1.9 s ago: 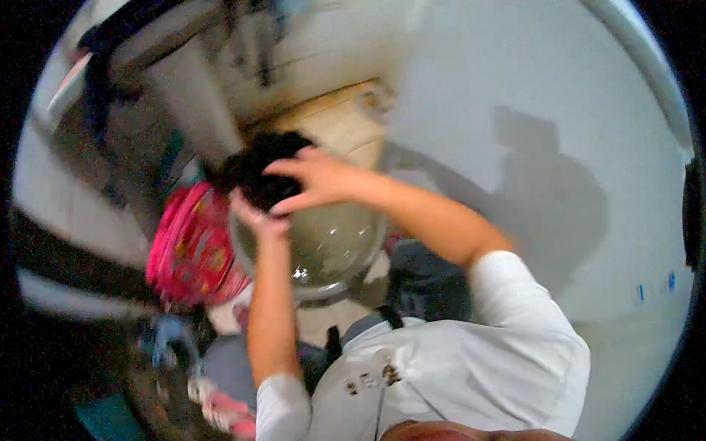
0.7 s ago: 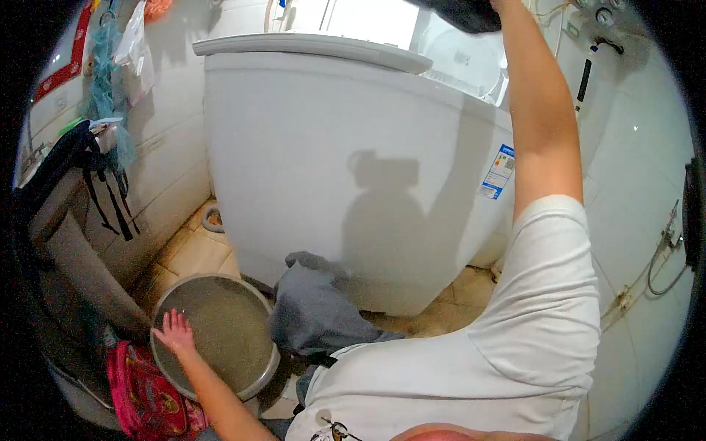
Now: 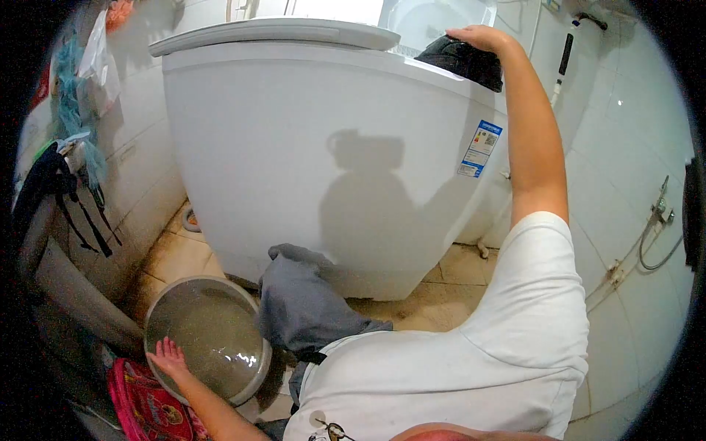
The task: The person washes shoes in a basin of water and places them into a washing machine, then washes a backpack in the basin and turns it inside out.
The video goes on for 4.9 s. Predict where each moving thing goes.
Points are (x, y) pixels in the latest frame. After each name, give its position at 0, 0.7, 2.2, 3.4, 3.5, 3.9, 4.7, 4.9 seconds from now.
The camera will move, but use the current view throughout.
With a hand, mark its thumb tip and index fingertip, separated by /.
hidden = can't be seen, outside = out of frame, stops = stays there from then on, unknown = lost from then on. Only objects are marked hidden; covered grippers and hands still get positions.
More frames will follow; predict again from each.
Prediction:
black wet cloth item: (461, 61) (412, 56) hidden hidden hidden hidden hidden hidden
pink cartoon backpack: (152, 406) (152, 406) (143, 427) (170, 394) (180, 394) (191, 392) (201, 399) (201, 397)
left hand: (145, 349)/(157, 336) (156, 380)/(162, 377) (107, 395)/(101, 397) (137, 416)/(115, 412) (158, 422)/(129, 411) (177, 418)/(150, 400) (162, 411)/(142, 396) (173, 415)/(155, 403)
right hand: (447, 32)/(461, 34) (164, 337)/(162, 322) (222, 363)/(228, 361) (176, 371)/(165, 345) (184, 370)/(170, 349) (185, 378)/(173, 364) (158, 377)/(149, 356) (152, 387)/(139, 365)

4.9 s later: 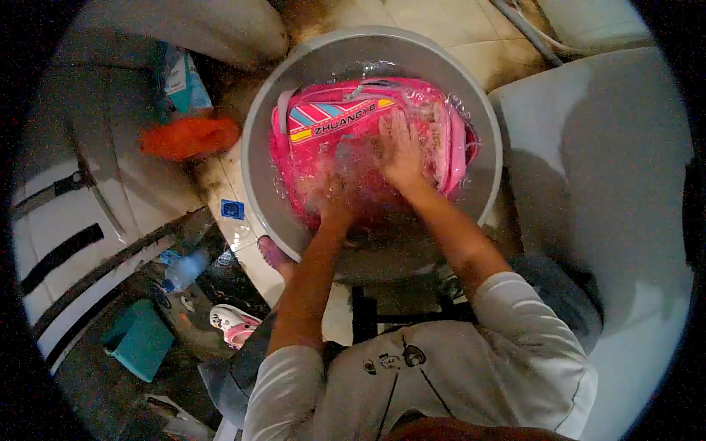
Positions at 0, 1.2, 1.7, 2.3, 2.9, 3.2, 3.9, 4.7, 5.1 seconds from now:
pink cartoon backpack: (368, 148) (373, 160) (374, 156) (371, 159) (371, 160) (373, 162) (369, 162) (368, 168) (368, 169)
left hand: (359, 183)/(347, 156) (321, 150)/(310, 125) (328, 175)/(315, 153) (320, 148)/(305, 125) (352, 193)/(332, 167) (321, 207)/(322, 178) (277, 182)/(274, 164) (292, 188)/(282, 164) unknown
right hand: (374, 149)/(384, 117) (353, 169)/(345, 147) (349, 192)/(336, 169) (362, 176)/(356, 152) (371, 146)/(364, 121) (365, 200)/(349, 174) (301, 184)/(293, 159) (373, 167)/(364, 145) (389, 168)/(398, 138)

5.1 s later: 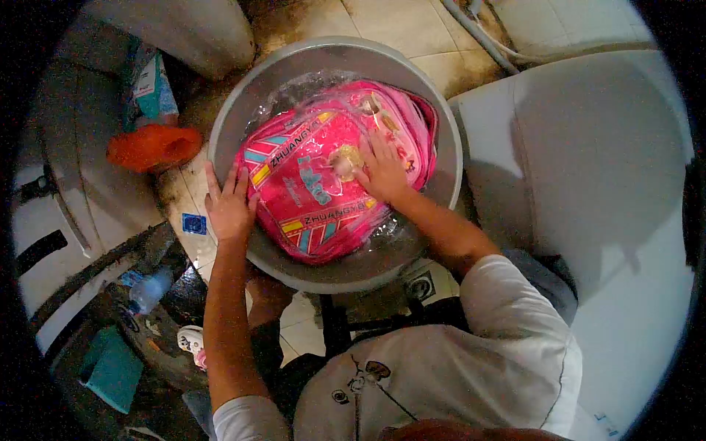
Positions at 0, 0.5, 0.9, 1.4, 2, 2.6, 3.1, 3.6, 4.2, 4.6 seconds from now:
pink cartoon backpack: (334, 168) (334, 167) (337, 170) (334, 172) (332, 166) (337, 170) (321, 169) (329, 178) (399, 277) (370, 316)
right hand: (356, 166)/(364, 135) (360, 159)/(374, 129) (365, 153)/(372, 129) (393, 147)/(394, 118) (389, 155)/(387, 132) (384, 168)/(387, 144) (377, 162)/(378, 137) (408, 160)/(408, 159) (430, 228)/(440, 205) (378, 298)/(394, 270)

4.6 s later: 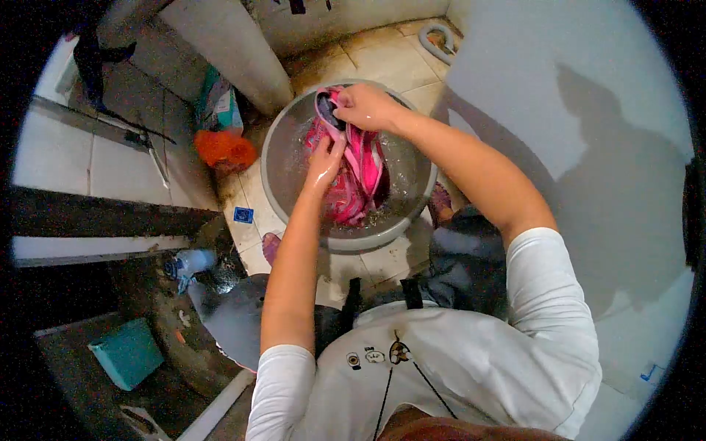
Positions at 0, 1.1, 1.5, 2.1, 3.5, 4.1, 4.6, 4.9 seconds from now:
pink cartoon backpack: (349, 160) (358, 149) (357, 148) (353, 149) (325, 150) (326, 166) (336, 170) (347, 164)
left hand: (345, 132)/(344, 140) (300, 141)/(296, 149) (299, 141)/(295, 149) (292, 146)/(287, 152) (270, 177)/(239, 161) (321, 210)/(302, 194) (335, 197)/(346, 180) (357, 196)/(362, 177)
right hand: (337, 110)/(347, 108) (412, 115)/(418, 104) (411, 114)/(417, 104) (405, 113)/(411, 101) (364, 78)/(364, 76) (326, 139)/(314, 121) (349, 152)/(331, 134) (355, 160)/(334, 142)

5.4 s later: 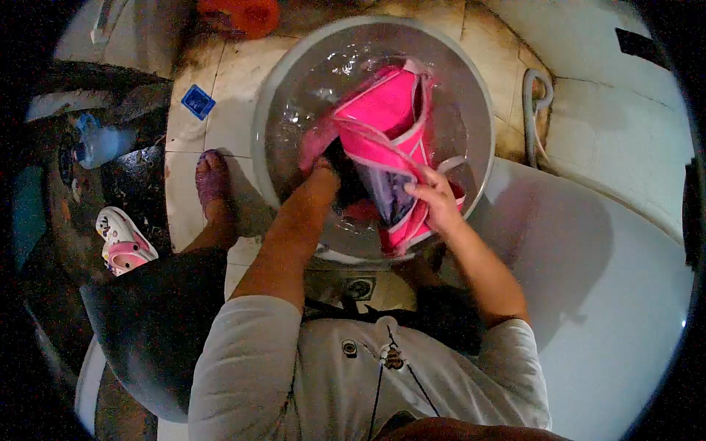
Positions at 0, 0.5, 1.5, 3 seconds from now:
pink cartoon backpack: (377, 149) (378, 140) (374, 132) (454, 177)
left hand: (343, 161)/(356, 145) (336, 164)/(344, 149) (313, 152)/(303, 136) (393, 137)/(378, 132)
right hand: (407, 187)/(399, 162) (389, 154)/(384, 146) (382, 140)/(378, 137) (549, 169)/(535, 170)

